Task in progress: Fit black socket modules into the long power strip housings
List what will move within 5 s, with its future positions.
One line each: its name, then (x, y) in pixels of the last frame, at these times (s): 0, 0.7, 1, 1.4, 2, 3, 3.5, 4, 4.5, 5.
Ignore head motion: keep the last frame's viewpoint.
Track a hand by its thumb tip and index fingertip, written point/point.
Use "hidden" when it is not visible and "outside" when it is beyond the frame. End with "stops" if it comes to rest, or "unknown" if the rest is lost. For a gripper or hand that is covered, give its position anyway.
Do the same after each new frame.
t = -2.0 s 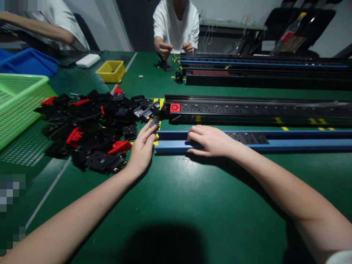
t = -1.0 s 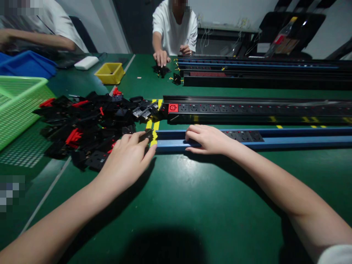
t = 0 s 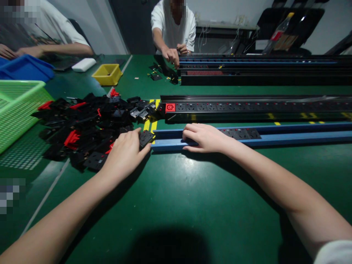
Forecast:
black socket module: (145, 139) (137, 129) (138, 133) (147, 138) stops
left hand: (150, 144)/(141, 130) (146, 133)/(135, 118) (146, 130)/(138, 124) (144, 131)/(146, 129) (143, 132)/(146, 128) (143, 131)/(147, 129) (143, 131)/(145, 129) (144, 130)/(149, 130) (143, 131)/(148, 130) (155, 135)/(150, 127)

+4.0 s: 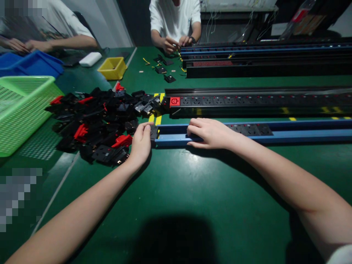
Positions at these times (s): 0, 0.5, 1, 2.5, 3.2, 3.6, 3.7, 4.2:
black socket module: (153, 133) (153, 132) (153, 132) (180, 132) (184, 132) stops
left hand: (148, 125)/(153, 124) (148, 125)/(152, 124) (159, 129)/(155, 121) (166, 133)/(165, 131) (166, 134)/(170, 135) (166, 134)/(169, 134) (166, 134)/(169, 134) (165, 133)/(165, 133)
right hand: (189, 144)/(191, 136) (189, 144)/(191, 136) (189, 144)/(191, 135) (192, 145)/(180, 122) (190, 144)/(178, 123) (190, 145)/(177, 124) (189, 145)/(177, 125) (190, 144)/(178, 131)

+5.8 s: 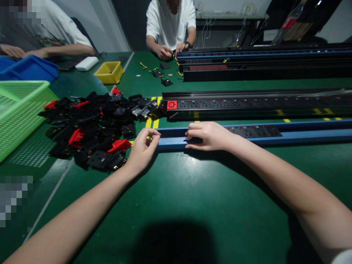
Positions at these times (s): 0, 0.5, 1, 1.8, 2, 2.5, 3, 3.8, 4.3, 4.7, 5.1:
black socket module: (129, 131) hidden hidden hidden hidden (148, 134) stops
left hand: (159, 137)/(159, 136) (154, 137)/(149, 131) (153, 137)/(150, 132) (152, 138)/(150, 124) (153, 139)/(150, 125) (157, 139)/(148, 124) (156, 137)/(144, 123) (144, 129)/(149, 127) stops

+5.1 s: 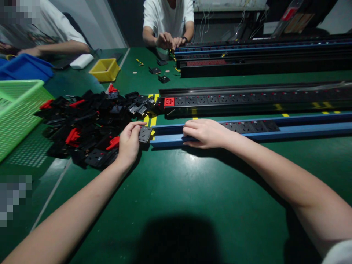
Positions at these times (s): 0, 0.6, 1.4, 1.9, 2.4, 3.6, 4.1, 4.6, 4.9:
black socket module: (145, 135) (146, 135) (147, 134) (152, 133) (151, 133) (169, 132) (179, 133) stops
left hand: (139, 126)/(145, 125) (142, 126)/(145, 127) (141, 127)/(147, 128) (152, 130)/(150, 121) (155, 132)/(148, 120) (160, 134)/(154, 139) (164, 138)/(158, 143) stops
right hand: (186, 143)/(188, 137) (185, 143)/(188, 137) (185, 144)/(188, 137) (185, 143)/(187, 137) (185, 144)/(187, 137) (186, 145)/(175, 124) (185, 144)/(172, 120) (185, 144)/(173, 125) (184, 144)/(171, 127)

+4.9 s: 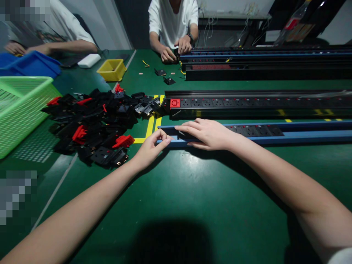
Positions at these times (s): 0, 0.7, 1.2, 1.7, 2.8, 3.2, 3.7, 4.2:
red socket module: (123, 142) (123, 142) (123, 142) (123, 142) (129, 140) (134, 140) (143, 129) (150, 137)
row of black socket modules: (251, 131) (252, 131) (257, 131) (259, 131) (263, 131) stops
left hand: (171, 139)/(163, 143) (171, 139)/(164, 143) (171, 139)/(164, 143) (170, 140)/(163, 144) (130, 142)/(125, 140) (135, 139)/(130, 137) (140, 124)/(136, 123) (149, 127)/(150, 131)
right hand: (189, 145)/(177, 128) (190, 146)/(180, 136) (189, 146)/(192, 138) (188, 145)/(197, 141) stops

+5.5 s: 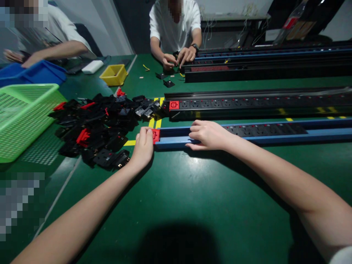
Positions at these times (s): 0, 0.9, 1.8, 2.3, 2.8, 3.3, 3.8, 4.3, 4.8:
red socket module: (155, 135) (173, 135) (194, 134) (194, 134) (194, 134) (195, 136) (203, 135) stops
long blue power strip housing: (255, 135) (254, 135) (255, 135) (256, 135) (256, 135) (256, 135) (258, 135) (266, 134) (266, 134)
left hand: (150, 129)/(153, 133) (164, 135)/(166, 136) (160, 132)/(163, 136) (160, 133)/(163, 136) (161, 133)/(163, 136) (161, 134)/(163, 136) (161, 134)/(163, 136) (164, 124)/(163, 119) (165, 108)/(160, 106)
right hand: (188, 146)/(195, 142) (188, 145)/(174, 136) (189, 145)/(199, 138) (190, 144)/(197, 137) (195, 149)/(191, 135) (195, 153)/(187, 140) (194, 148)/(199, 141) (194, 146)/(205, 141) (194, 145)/(205, 141)

